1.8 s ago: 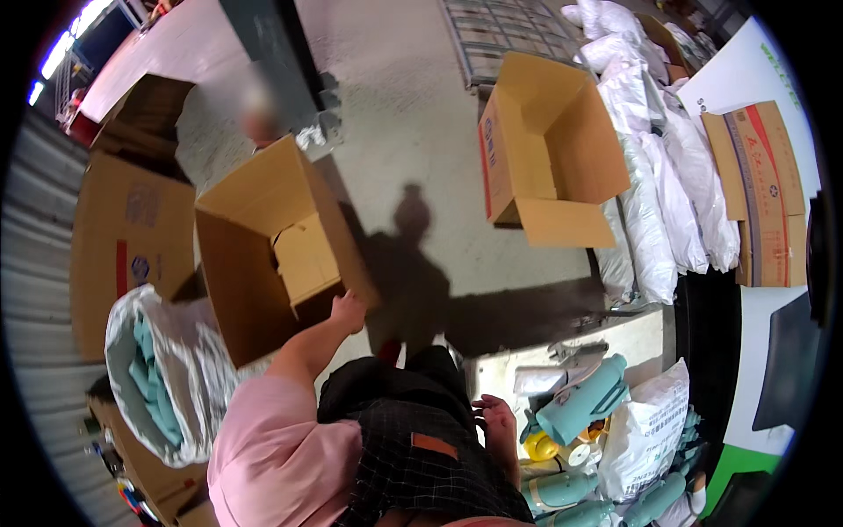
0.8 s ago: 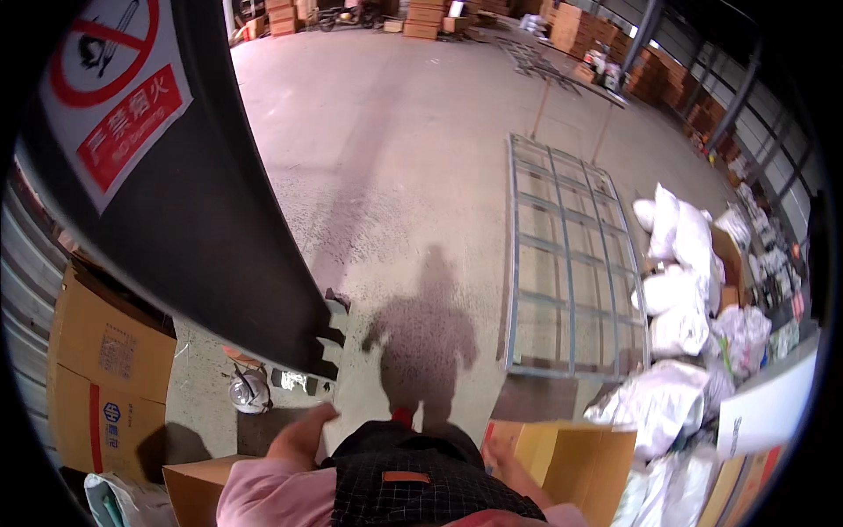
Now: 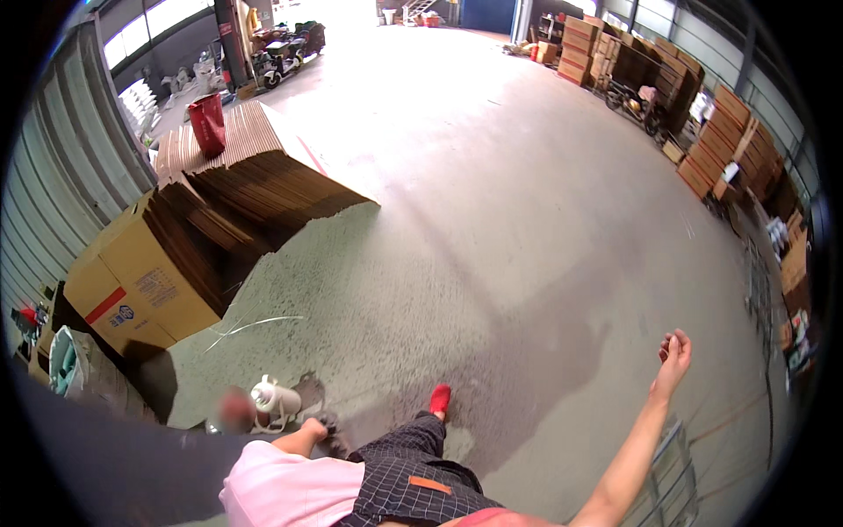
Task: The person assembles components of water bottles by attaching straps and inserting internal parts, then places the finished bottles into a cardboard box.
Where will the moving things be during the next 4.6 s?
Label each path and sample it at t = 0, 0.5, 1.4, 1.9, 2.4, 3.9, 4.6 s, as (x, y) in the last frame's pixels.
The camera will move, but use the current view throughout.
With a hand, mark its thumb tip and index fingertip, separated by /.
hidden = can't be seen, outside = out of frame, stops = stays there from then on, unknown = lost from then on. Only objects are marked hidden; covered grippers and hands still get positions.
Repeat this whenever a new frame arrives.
left hand: (326, 436)/(322, 437) (476, 213)/(482, 210) (425, 99)/(427, 99) (370, 106)/(368, 110) (390, 56)/(393, 56) (351, 51)/(350, 53) (341, 40)/(340, 42)
right hand: (668, 343)/(666, 342) (539, 314)/(540, 313) (464, 134)/(464, 137) (431, 58)/(432, 59) (415, 73)/(416, 76) (376, 29)/(376, 29) (364, 31)/(365, 32)

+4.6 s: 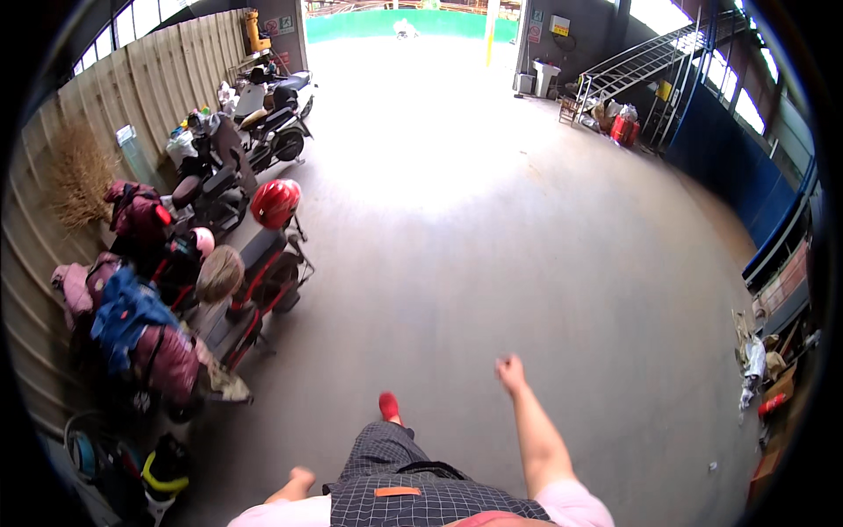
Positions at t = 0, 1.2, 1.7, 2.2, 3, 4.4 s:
left hand: (301, 485)/(299, 481) (316, 183)/(314, 186) (336, 110)/(333, 112) (318, 115)/(316, 118) (314, 77)/(313, 78) (313, 71)/(311, 72)
right hand: (480, 370)/(482, 370) (427, 87)/(429, 89) (399, 130)/(401, 135) (374, 84)/(375, 86) (330, 64)/(331, 67) (283, 94)/(282, 96)

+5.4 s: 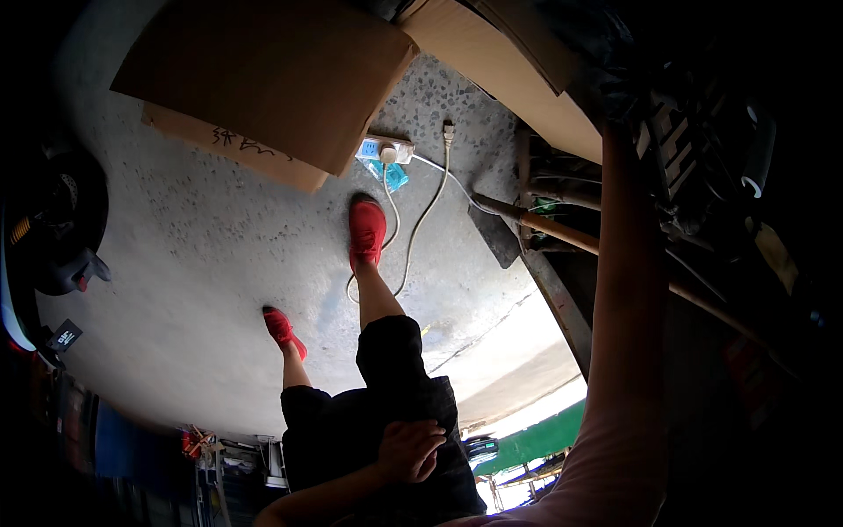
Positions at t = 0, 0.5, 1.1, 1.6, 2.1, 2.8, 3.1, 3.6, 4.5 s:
white soft pack of tissues: hidden (589, 106) (122, 478) hidden hidden hidden hidden hidden hidden
left hand: (433, 454)/(443, 439) (422, 450)/(435, 438) (203, 473)/(195, 459) unknown
right hand: (587, 53)/(602, 59) (625, 94)/(616, 99) (130, 501)/(132, 480) unknown

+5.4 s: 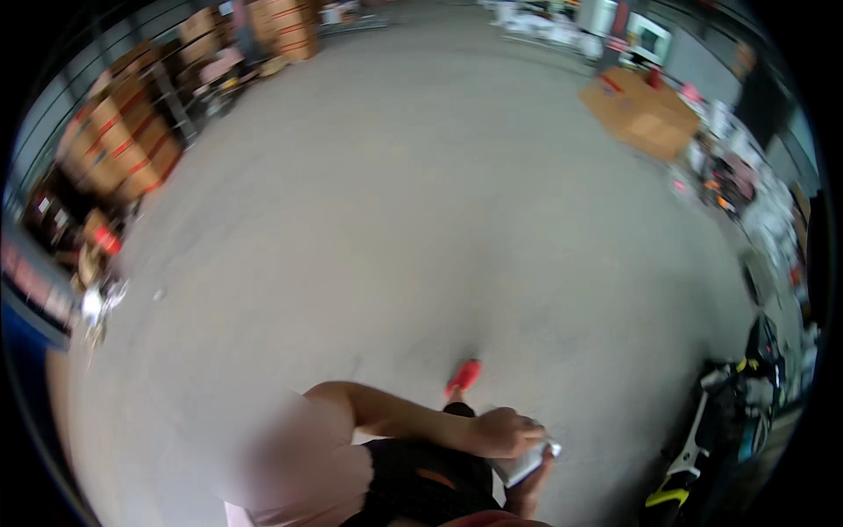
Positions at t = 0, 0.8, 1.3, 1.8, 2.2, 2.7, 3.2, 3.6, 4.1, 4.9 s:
white soft pack of tissues: (529, 461) (565, 92) (558, 53) (567, 42) (564, 33) (573, 30) (583, 32) (598, 34) (625, 48) (662, 70)
white tissue sheet: hidden hidden hidden hidden (557, 41) (568, 40) (574, 36) (593, 39) (618, 51) (645, 66)
left hand: (522, 446)/(528, 438) (554, 118)/(553, 116) (551, 59)/(551, 56) (558, 58)/(559, 58) (555, 40)/(555, 40) (568, 40)/(569, 40) (575, 36)/(575, 37) (593, 38)/(593, 39) (616, 48)/(617, 49) (644, 65)/(645, 65)
right hand: (557, 443)/(529, 423) (565, 122)/(557, 132) (567, 65)/(559, 71) (569, 60)/(566, 64) (564, 45)/(562, 47) (575, 42)/(575, 44) (583, 39)/(585, 43) (601, 43)/(600, 46) (627, 57)/(626, 59) (665, 78)/(666, 81)

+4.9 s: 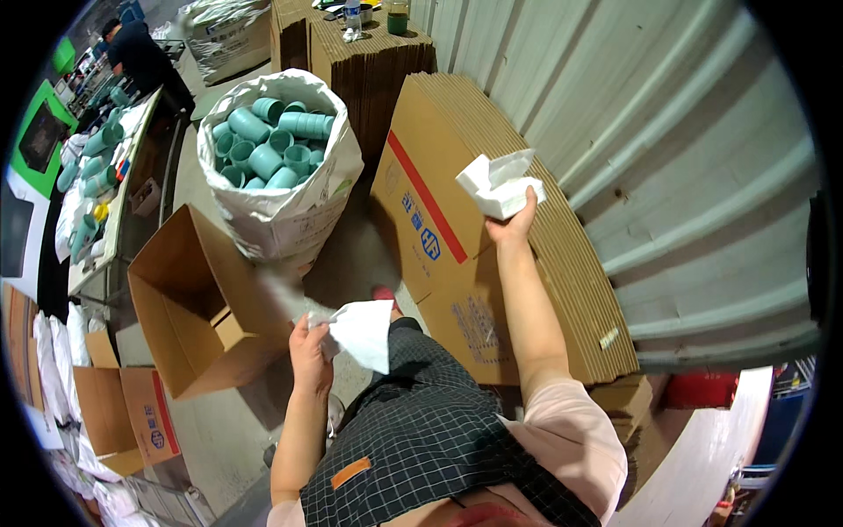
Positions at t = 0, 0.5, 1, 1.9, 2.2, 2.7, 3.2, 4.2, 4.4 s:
white soft pack of tissues: (502, 187) (501, 134) (450, 129) stops
white tissue sheet: (358, 332) (310, 236) (338, 229) (411, 499) (413, 461) hidden hidden (299, 502) (313, 504)
translucent white plastic bottle: hidden hidden hidden (315, 515) (311, 489) (323, 526) outside (279, 482) (294, 469)
small red bottle cap: hidden hidden hidden (310, 514) (305, 486) (316, 520) outside (280, 504) (299, 503)
left hand: (323, 330)/(324, 321) (290, 236)/(292, 229) (322, 246)/(318, 241) (408, 499)/(408, 497) (403, 459)/(406, 457) (367, 488)/(367, 495) (352, 500)/(344, 506) (303, 496)/(295, 501) (317, 498)/(297, 506)
right hand: (532, 188)/(511, 178) (541, 154)/(536, 158) (348, 228)/(347, 225) (322, 490)/(322, 488) (305, 476)/(297, 479) (314, 498)/(313, 503) (352, 510)/(338, 503) (309, 472)/(285, 478) (320, 473)/(296, 476)

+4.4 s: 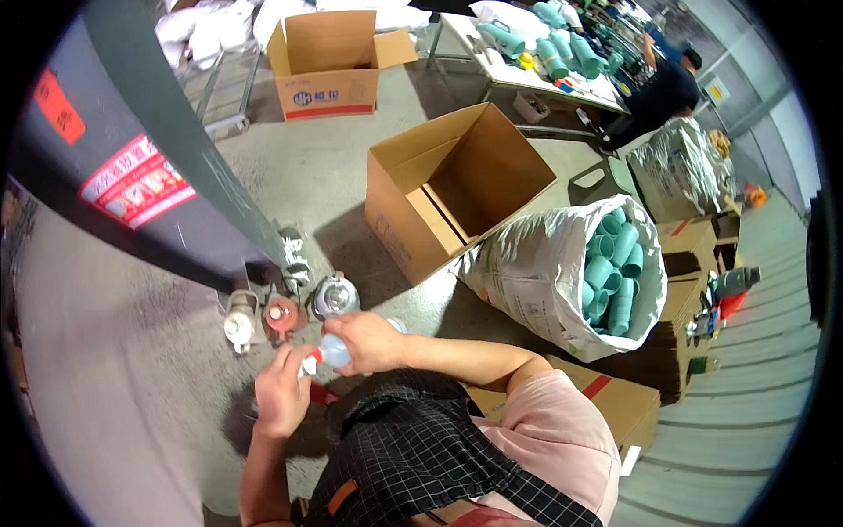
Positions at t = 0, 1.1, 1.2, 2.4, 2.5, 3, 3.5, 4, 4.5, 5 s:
white tissue sheet: (308, 365) (303, 342) (290, 333) (261, 352) (268, 349) (274, 343) (272, 340) (254, 354) (260, 368) (279, 379)
translucent white plastic bottle: (350, 345) (333, 334) (322, 330) (305, 352) (300, 351) (317, 316) (311, 314) (287, 359) (297, 359) (302, 364)
small red bottle cap: (315, 356) (306, 338) (299, 331) (249, 333) (255, 332) (272, 333) (273, 332) (258, 347) (268, 363) (268, 366)
left hand: (315, 370)/(303, 345) (311, 345)/(300, 339) (305, 332)/(293, 332) (241, 333)/(261, 332) (242, 331)/(263, 321) (261, 335)/(278, 318) (264, 334)/(278, 317) (267, 350)/(259, 341) (272, 368)/(258, 362) (284, 373)/(272, 359)
right hand: (339, 366)/(331, 335) (337, 356)/(330, 321) (331, 351)/(324, 315) (320, 362)/(310, 332) (319, 359)/(308, 331) (310, 325)/(300, 316) (310, 324)/(298, 316) (288, 380)/(279, 345) (300, 375)/(291, 344) (305, 377)/(296, 350)

